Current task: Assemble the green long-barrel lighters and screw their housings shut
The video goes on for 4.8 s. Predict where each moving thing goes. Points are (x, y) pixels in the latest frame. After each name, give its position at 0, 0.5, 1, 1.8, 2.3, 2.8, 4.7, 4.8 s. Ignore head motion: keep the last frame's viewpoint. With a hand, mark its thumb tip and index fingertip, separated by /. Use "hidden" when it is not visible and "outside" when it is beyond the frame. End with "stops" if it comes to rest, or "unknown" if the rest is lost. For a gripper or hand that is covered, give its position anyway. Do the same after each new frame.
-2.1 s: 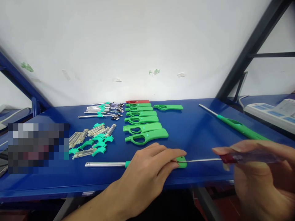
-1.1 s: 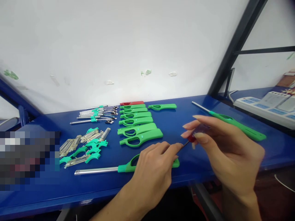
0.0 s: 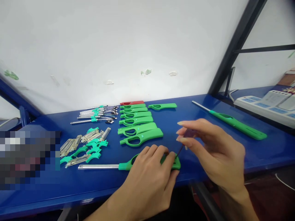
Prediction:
green long-barrel lighter: (130, 166) (117, 173) (108, 181) stops
screwdriver with clear purple and red handle: (184, 143) (171, 145) (160, 147) (161, 147) (160, 149) (163, 149) (185, 139) (182, 136)
left hand: (176, 168)/(178, 159) (159, 167)/(166, 157) (153, 171)/(160, 159) (153, 171)/(159, 158) (153, 171)/(159, 159) (153, 171)/(159, 158) (151, 172)/(158, 158) (151, 172)/(158, 158)
right hand: (179, 138)/(179, 125) (168, 141)/(163, 131) (162, 147)/(153, 130) (167, 144)/(155, 130) (165, 146)/(159, 131) (168, 145)/(162, 129) (199, 138)/(199, 124) (199, 138)/(199, 124)

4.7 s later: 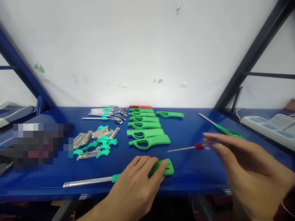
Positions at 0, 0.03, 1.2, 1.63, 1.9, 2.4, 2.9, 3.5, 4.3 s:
green long-barrel lighter: (121, 177) (121, 177) hidden (191, 133) (211, 128) (220, 134) (226, 137) stops
screwdriver with clear purple and red handle: (198, 147) (196, 144) (171, 154) (171, 154) (171, 154) (171, 154) (171, 154) (196, 146) (197, 143)
green housing cover half: (150, 141) (150, 141) (150, 141) (150, 141) (150, 141) (150, 141) (150, 141) (151, 143) (165, 164)

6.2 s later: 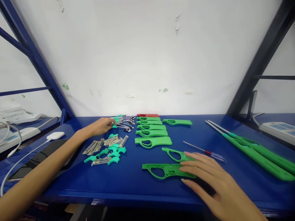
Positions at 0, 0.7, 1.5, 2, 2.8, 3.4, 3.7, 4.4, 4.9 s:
green housing base half: (170, 171) (169, 172) (171, 177) stops
metal barrel with teal collar and wires: hidden (112, 130) (136, 176) (136, 176) (138, 174) (137, 175) (135, 175) (137, 175) (138, 176)
right hand: (186, 180)/(179, 170) (186, 181)/(179, 172) (186, 184)/(178, 175) stops

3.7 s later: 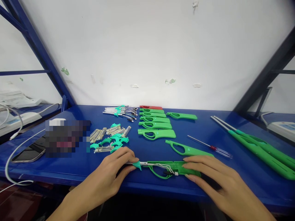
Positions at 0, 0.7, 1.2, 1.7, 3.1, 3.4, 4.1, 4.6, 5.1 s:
left hand: (133, 164)/(139, 165) (128, 167)/(147, 159) (125, 170)/(148, 160) (133, 166)/(147, 166) (133, 168)/(149, 162) (133, 168)/(149, 164) (133, 168)/(149, 163) (132, 168)/(149, 162) (114, 147)/(113, 148)
right hand: (190, 176)/(182, 168) (189, 175)/(182, 168) (189, 175)/(182, 169) (189, 175)/(182, 169) (178, 178)/(174, 168) (178, 171)/(172, 169) (178, 173)/(172, 171) (179, 172)/(172, 169) (180, 176)/(172, 171)

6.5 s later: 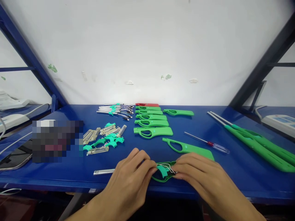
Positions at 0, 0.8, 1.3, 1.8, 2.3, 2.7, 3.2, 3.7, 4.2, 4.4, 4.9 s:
left hand: (151, 166)/(159, 170) (153, 166)/(158, 169) (152, 166)/(159, 168) (152, 167)/(160, 163) (147, 167)/(158, 169) (143, 173)/(157, 171) (150, 167)/(156, 167) (149, 166)/(155, 170) (150, 163)/(154, 167) (152, 167)/(155, 168) (140, 169)/(146, 171)
right hand: (177, 174)/(170, 172) (176, 176)/(171, 170) (169, 175)/(162, 165) (169, 173)/(163, 164) (170, 174)/(164, 165) (169, 173)/(164, 164) (171, 173)/(165, 163) (171, 175)/(165, 164) stops

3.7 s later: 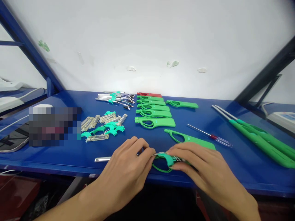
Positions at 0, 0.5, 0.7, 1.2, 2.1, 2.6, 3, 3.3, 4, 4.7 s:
left hand: (150, 155)/(155, 160) (151, 153)/(155, 156) (153, 156)/(156, 158) (141, 158)/(147, 161) (139, 161)/(148, 166) (155, 158)/(156, 161) (149, 157)/(154, 166) (139, 168)/(156, 167) (135, 174)/(154, 164) (137, 171)/(158, 160)

